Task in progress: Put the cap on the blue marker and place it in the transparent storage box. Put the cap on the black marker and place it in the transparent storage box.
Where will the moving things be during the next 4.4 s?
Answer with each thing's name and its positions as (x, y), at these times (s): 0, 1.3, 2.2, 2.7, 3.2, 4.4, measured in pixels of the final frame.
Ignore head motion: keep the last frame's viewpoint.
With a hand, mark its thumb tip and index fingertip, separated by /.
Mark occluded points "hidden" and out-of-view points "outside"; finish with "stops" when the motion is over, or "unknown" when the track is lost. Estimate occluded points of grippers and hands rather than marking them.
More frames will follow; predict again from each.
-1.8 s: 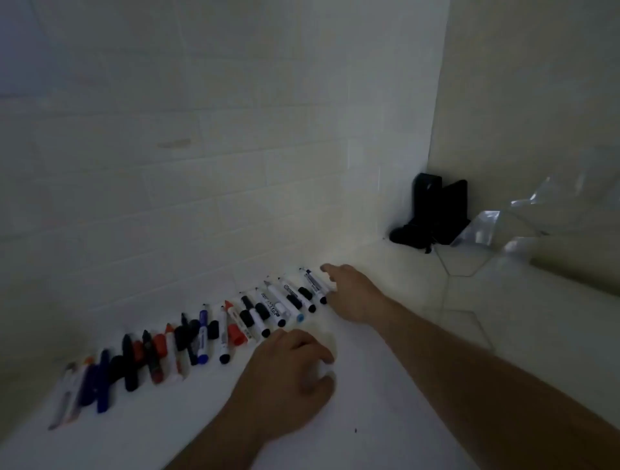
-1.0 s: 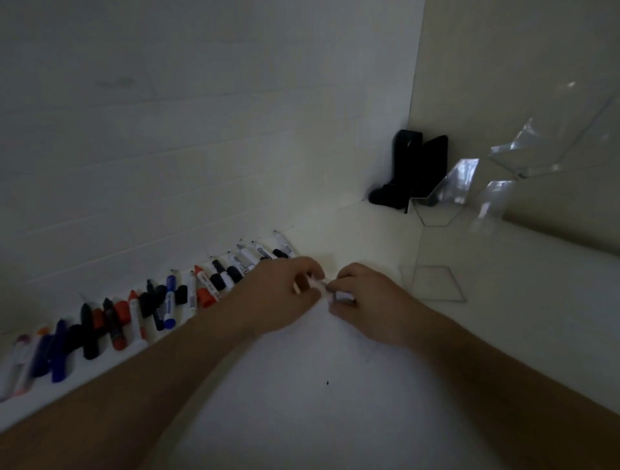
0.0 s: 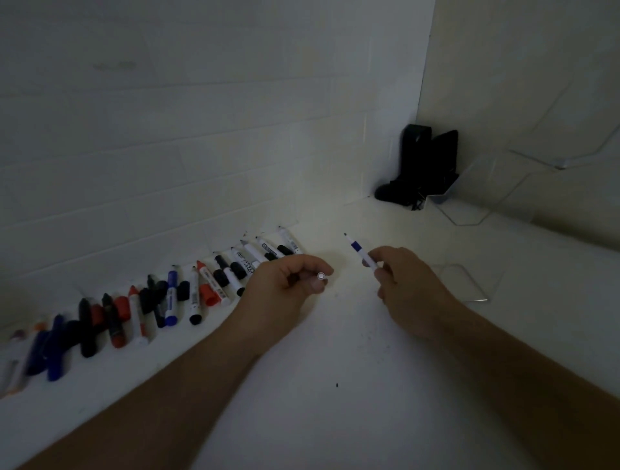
thin white marker with blue band: (367, 258) (354, 277) (351, 244) (456, 256) (484, 270) (484, 270)
small white cap of blue marker: (321, 276) (320, 276) (329, 229) hidden hidden (498, 232)
white-barreled black marker: (290, 241) (290, 241) (290, 241) (290, 241) (290, 241) (344, 255)
left hand: (318, 281)/(331, 272) (325, 274)/(330, 271) (319, 268)/(323, 253) (322, 275)/(335, 275) (322, 275)/(335, 275) (264, 267)/(274, 262)
right hand: (376, 266)/(363, 263) (351, 273)/(357, 280) (337, 245)/(343, 250) (453, 198)/(461, 186) (473, 249)/(480, 209) (351, 275)/(349, 269)

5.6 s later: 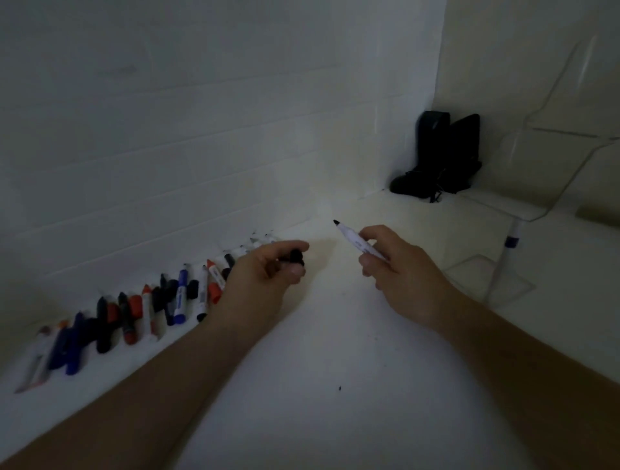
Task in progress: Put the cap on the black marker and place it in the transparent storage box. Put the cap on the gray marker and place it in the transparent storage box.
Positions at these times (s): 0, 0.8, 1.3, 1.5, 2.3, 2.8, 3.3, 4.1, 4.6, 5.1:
white-barreled black marker: (361, 243) (343, 278) (351, 290) (350, 291) (408, 183) (548, 122) (474, 241) (477, 255) stops
black marker cap: (295, 257) (307, 276) (321, 298) (319, 298) (393, 167) (542, 107) (476, 183) (474, 211) stops
gray marker with printed barrel: (272, 239) (272, 239) (272, 239) (272, 239) (272, 239) (272, 239) (272, 239) (272, 239) (317, 271) (359, 250)
left hand: (298, 270)/(308, 251) (312, 285)/(312, 265) (312, 311)/(313, 296) (310, 309)/(310, 299) (326, 304)/(336, 288) (336, 314)/(346, 306) (336, 315)/(347, 306) (264, 268)/(278, 263) (262, 275)/(276, 272) (285, 253)/(294, 237)
right hand: (363, 253)/(356, 242) (336, 273)/(341, 281) (336, 292)/(340, 288) (332, 295)/(332, 290) (382, 189)/(381, 172) (517, 122)/(521, 116) (478, 193)/(489, 183) (307, 277)/(295, 261) (325, 272)/(335, 272) (357, 260)/(356, 231)

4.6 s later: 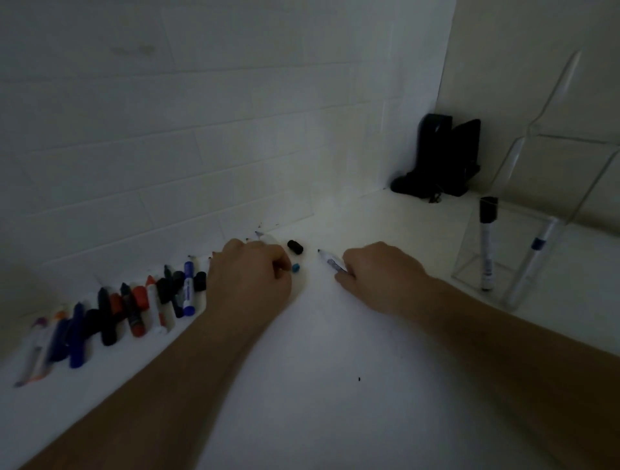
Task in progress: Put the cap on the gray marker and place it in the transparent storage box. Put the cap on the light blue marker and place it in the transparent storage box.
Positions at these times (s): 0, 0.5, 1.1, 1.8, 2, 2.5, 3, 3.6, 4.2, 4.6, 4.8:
gray marker with printed barrel: (335, 264) (378, 244) (375, 239) (357, 271) (351, 271) (358, 283) (357, 270) (518, 188) (503, 256) stops
black marker cap: (295, 247) (299, 248) (320, 257) (322, 269) (323, 270) (324, 283) (338, 274) (510, 158) (502, 212) stops
left hand: (275, 267)/(289, 265) (295, 246)/(302, 231) (321, 266)/(326, 255) (323, 276)/(331, 261) (325, 274)/(330, 267) (324, 291)/(328, 290) (315, 278)/(328, 279) (365, 319)/(376, 304) (358, 317)/(370, 310) (276, 244)/(283, 228) (224, 239)/(234, 215)
right hand: (338, 266)/(347, 266) (371, 255)/(371, 226) (372, 242)/(371, 254) (350, 272)/(346, 267) (350, 271)/(348, 271) (349, 283)/(347, 285) (345, 274)/(341, 274) (502, 175)/(508, 155) (531, 197)/(507, 191) (345, 259)/(331, 253) (295, 267)/(284, 252)

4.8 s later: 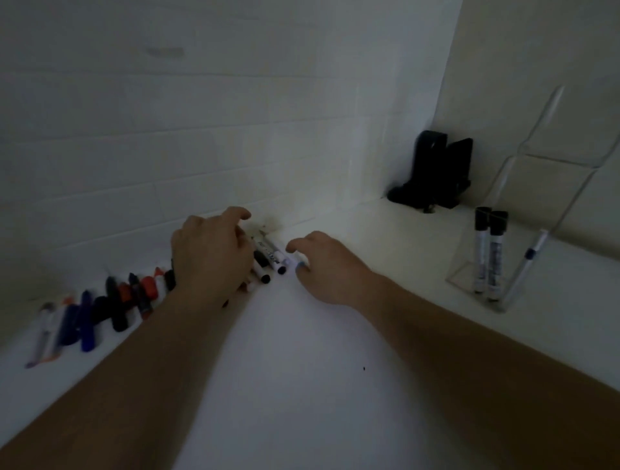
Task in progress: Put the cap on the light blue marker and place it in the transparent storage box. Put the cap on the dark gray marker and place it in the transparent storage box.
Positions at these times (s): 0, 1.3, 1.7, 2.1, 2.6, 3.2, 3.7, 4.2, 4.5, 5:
light blue marker with white barrel: (286, 255) (366, 236) (365, 245) (351, 258) (348, 265) (344, 271) (360, 242) (532, 187) (503, 259) (502, 260)
white cap with light blue end: hidden (307, 234) (304, 256) (308, 254) (319, 265) (316, 269) (342, 234) (527, 160) (506, 215) (504, 216)
left hand: (236, 234)/(246, 212) (319, 234)/(322, 231) (309, 253)/(314, 248) (310, 252)/(318, 259) (321, 266)/(327, 261) (316, 266)/(321, 266) (322, 273)/(329, 257) (335, 292)/(344, 280) (333, 293)/(342, 284) (329, 289)/(342, 285)
right hand: (300, 264)/(290, 251) (365, 247)/(360, 240) (358, 247)/(353, 234) (355, 258)/(345, 253) (348, 265)/(344, 263) (341, 271)/(339, 274) (358, 243)/(352, 234) (523, 175)/(538, 137) (523, 210)/(514, 204) (440, 222)/(420, 206)

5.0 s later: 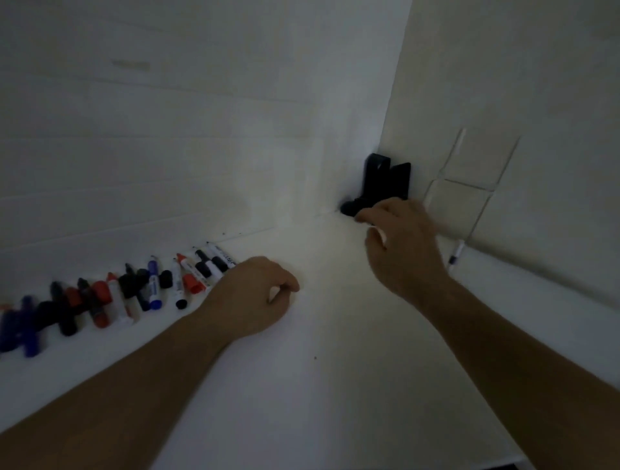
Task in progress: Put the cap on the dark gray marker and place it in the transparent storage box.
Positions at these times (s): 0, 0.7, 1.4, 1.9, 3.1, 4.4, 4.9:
dark gray marker with white barrel: (222, 256) (235, 261) (298, 256) (305, 238) (303, 283) (345, 241) (454, 217)
dark gray marker cap: (220, 265) (220, 265) (247, 253) (268, 245) (280, 279) (324, 232) (454, 193)
left hand: (285, 289)/(296, 286) (194, 248)/(211, 224) (236, 265)/(234, 251) (276, 248)/(281, 245) (275, 274)/(287, 274) (288, 288)/(292, 271) (291, 301)/(297, 293)
right hand: (378, 230)/(363, 217) (245, 266)/(255, 269) (298, 261)/(301, 253) (314, 248)/(309, 243) (293, 274)/(304, 287) (329, 241)/(329, 240) (448, 208)/(460, 174)

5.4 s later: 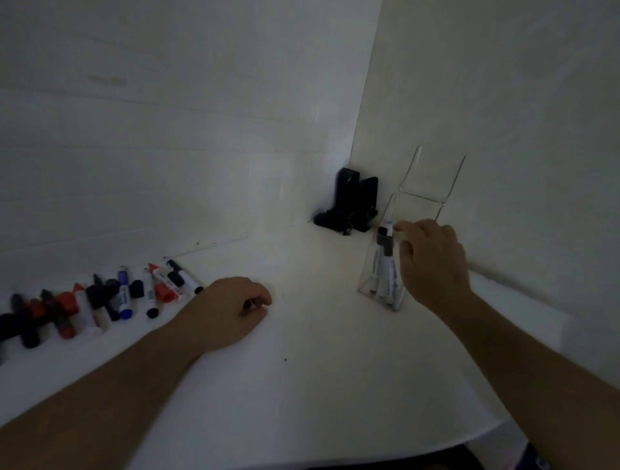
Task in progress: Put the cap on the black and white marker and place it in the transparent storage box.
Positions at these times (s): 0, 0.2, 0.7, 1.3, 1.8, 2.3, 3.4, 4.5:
black and white marker: (184, 275) (184, 275) (185, 274) (269, 268) (275, 251) (261, 270) (259, 288) (403, 233)
slim black marker cap: (175, 278) (175, 278) (175, 278) (179, 269) (230, 273) (216, 267) (244, 286) (399, 211)
left hand: (265, 307)/(270, 302) (261, 309)/(268, 305) (135, 259)/(165, 246) (188, 275)/(177, 271) (240, 277)/(235, 263) (223, 273)/(230, 262) (243, 287)/(248, 282) (277, 314)/(287, 317)
right hand: (409, 239)/(399, 229) (356, 248)/(350, 230) (200, 289)/(188, 280) (269, 285)/(273, 274) (287, 264)/(275, 251) (266, 273)/(269, 276) (259, 288)/(257, 286) (394, 223)/(398, 195)

